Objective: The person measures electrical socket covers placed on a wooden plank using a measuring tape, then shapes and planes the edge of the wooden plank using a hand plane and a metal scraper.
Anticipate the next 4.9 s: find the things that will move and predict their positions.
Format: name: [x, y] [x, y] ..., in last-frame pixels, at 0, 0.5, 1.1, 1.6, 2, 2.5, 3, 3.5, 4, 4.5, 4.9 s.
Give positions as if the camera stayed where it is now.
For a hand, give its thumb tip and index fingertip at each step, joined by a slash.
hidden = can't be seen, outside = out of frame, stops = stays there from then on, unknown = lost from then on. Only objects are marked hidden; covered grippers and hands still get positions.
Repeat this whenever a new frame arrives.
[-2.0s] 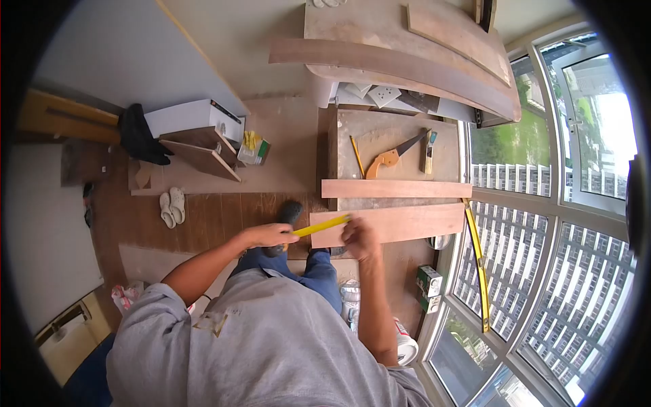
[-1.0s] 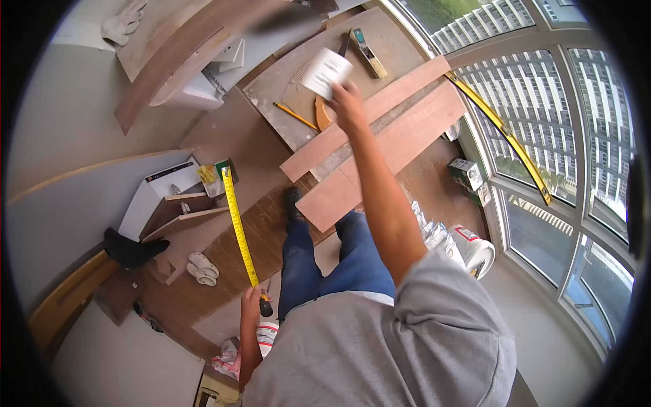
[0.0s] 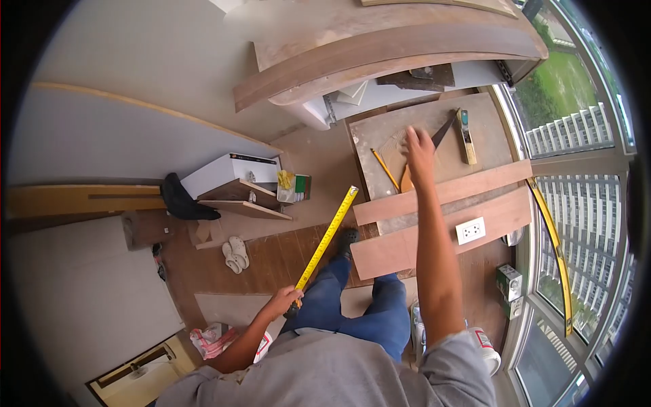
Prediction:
yellow tape measure: [292, 308] [279, 320] [276, 297] [284, 303] [279, 303] [272, 313] [276, 305] [285, 288] [290, 292] [302, 291] [342, 285]
white socket cover: [350, 90] [357, 85] [441, 243] stops
white socket cover: [354, 98] [354, 98] [354, 98] [354, 98] [354, 98] [351, 94] [390, 235] [413, 251] stops
left hand: [299, 289]/[301, 296] [282, 301]/[286, 306] [289, 277]/[290, 283] [297, 284]/[297, 289] [291, 284]/[291, 289] [276, 292]/[281, 298] [286, 285]/[288, 291] [300, 273]/[299, 277] [304, 277]/[303, 282] [317, 277]/[314, 282] [360, 276]/[354, 279]
right hand: [411, 129]/[407, 133] [366, 95]/[368, 98] [443, 249]/[437, 249] [447, 247]/[440, 246] [449, 253]/[445, 254] [361, 89]/[367, 97] [391, 242]/[391, 241] [411, 257]/[408, 257] [412, 257]/[406, 259] [414, 257]/[408, 258] [425, 266]/[415, 265]

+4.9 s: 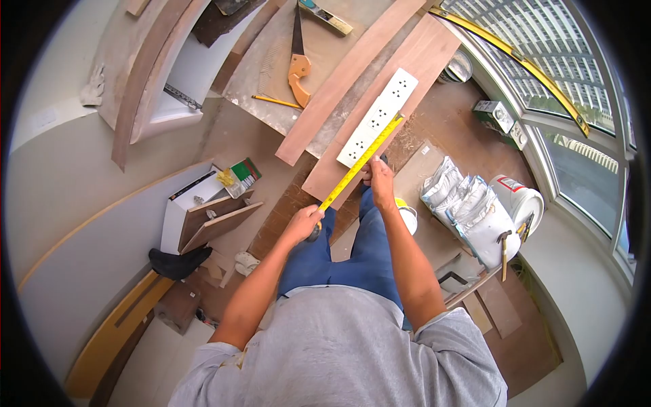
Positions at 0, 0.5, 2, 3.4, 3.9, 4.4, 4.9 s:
yellow tape measure: [313, 229] [339, 195] [333, 191] [330, 196] [330, 196] [329, 196] [388, 185]
left hand: [322, 209]/[321, 216] [345, 175]/[343, 184] [337, 169]/[336, 177] [333, 175]/[331, 180] [334, 174]/[330, 177] [334, 173]/[331, 182] [392, 163]/[387, 171]
right hand: [376, 154]/[367, 160] [405, 82]/[406, 83] [402, 73]/[405, 69] [401, 74]/[403, 69] [401, 73]/[403, 69] [406, 71]/[409, 66] [460, 63]/[459, 58]

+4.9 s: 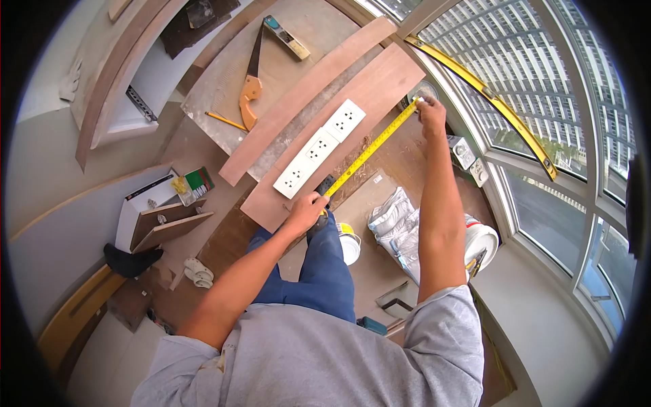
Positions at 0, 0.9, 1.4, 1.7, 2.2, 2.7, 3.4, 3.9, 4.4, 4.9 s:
yellow tape measure: [318, 217] [288, 236] [290, 232] [289, 233] [286, 233] [285, 233] [265, 252] [261, 255] stops
left hand: [325, 196]/[320, 203] [292, 216]/[286, 224] [287, 212]/[285, 224] [288, 211]/[285, 224] [288, 211]/[283, 224] [287, 210]/[284, 223] [270, 232]/[265, 244] [265, 235]/[259, 243] stops
right hand: [417, 98]/[417, 92] [419, 70]/[419, 68] [385, 128]/[382, 137] [335, 164]/[334, 163] [339, 159]/[337, 158] [349, 149]/[343, 150] [348, 148]/[343, 151] [347, 148]/[343, 151] [346, 148]/[341, 151] [351, 152]/[342, 155]

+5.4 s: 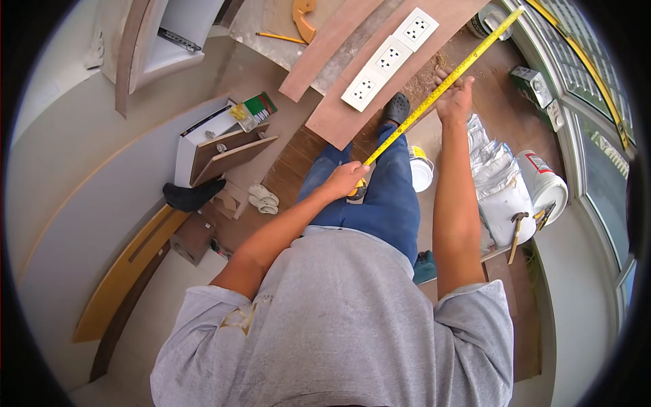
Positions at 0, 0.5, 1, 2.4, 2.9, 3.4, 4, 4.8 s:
yellow tape measure: [356, 189] [317, 188] [242, 191] hidden outside [265, 0] stops
white socket cover: [416, 28] [416, 28] [416, 28] [417, 25] [412, 21] [390, 45] [254, 8] [101, 40]
white socket cover: [390, 58] [390, 58] [390, 58] [390, 58] [390, 58] [375, 75] [290, 3] [160, 32]
white socket cover: [362, 90] [362, 90] [362, 90] [362, 90] [362, 90] [361, 95] [200, 74] [108, 62]
left hand: [367, 165]/[360, 173] [325, 163]/[325, 171] [232, 172]/[241, 179] [277, 7]/[266, 14] outside [377, 97]/[350, 65] [211, 85]/[177, 78] [113, 63]/[101, 68]
right hand: [465, 73]/[444, 68] [351, 167]/[350, 169] [441, 170]/[443, 168] [429, 12]/[447, 11] [407, 4]/[445, 13] [377, 41]/[411, 36] [247, 28]/outside [103, 70]/[100, 25]

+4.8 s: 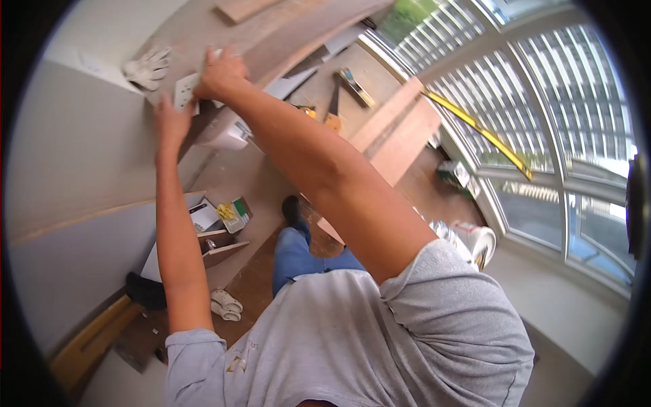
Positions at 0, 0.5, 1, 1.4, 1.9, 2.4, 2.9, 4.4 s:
white socket cover: [215, 63] [221, 77] stops
white socket cover: [287, 105] [226, 91] stops
wide wooden plank: [399, 153] [399, 153] [383, 172] [397, 172] [444, 105] [483, 130] [423, 177] [419, 186]
left hand: [193, 98]/[166, 92] [309, 229]/[304, 228] [329, 218]/[323, 222] [366, 207]/[356, 199] [524, 154]/[540, 125] [413, 197]/[402, 163] [429, 216]/[420, 213] [456, 218]/[456, 246]
right hand: [195, 97]/[216, 46] [359, 187]/[361, 177] [440, 254]/[441, 252] [417, 164]/[417, 143] [494, 151]/[496, 144] [568, 148]/[556, 137] [477, 177]/[461, 167] [468, 192]/[459, 179]

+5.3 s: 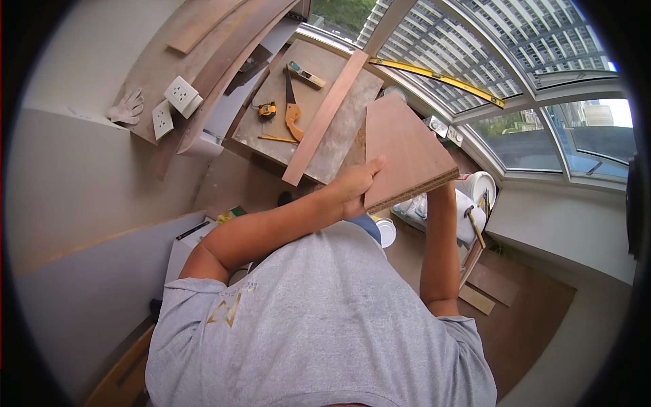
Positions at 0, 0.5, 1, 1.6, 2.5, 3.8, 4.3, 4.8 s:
wide wooden plank: [403, 153] [403, 149] [409, 149] [370, 132] [352, 132] [377, 116] [359, 129] [361, 138]
wooden hand plane: [305, 75] [305, 75] [305, 75] [305, 75] [304, 73] [389, 162] [385, 181] [370, 176]
left hand: [381, 153]/[395, 165] [382, 151]/[397, 163] [389, 154]/[402, 164] [348, 158]/[341, 157] [317, 176]/[306, 181] [406, 160]/[399, 162] [322, 177]/[302, 175] [327, 180]/[315, 188]
right hand: [437, 130]/[417, 126] [435, 127]/[415, 123] [442, 122]/[414, 124] [376, 159]/[371, 154] [312, 82]/[319, 73] [401, 179]/[392, 178] [383, 183]/[373, 187] [364, 180]/[359, 178]

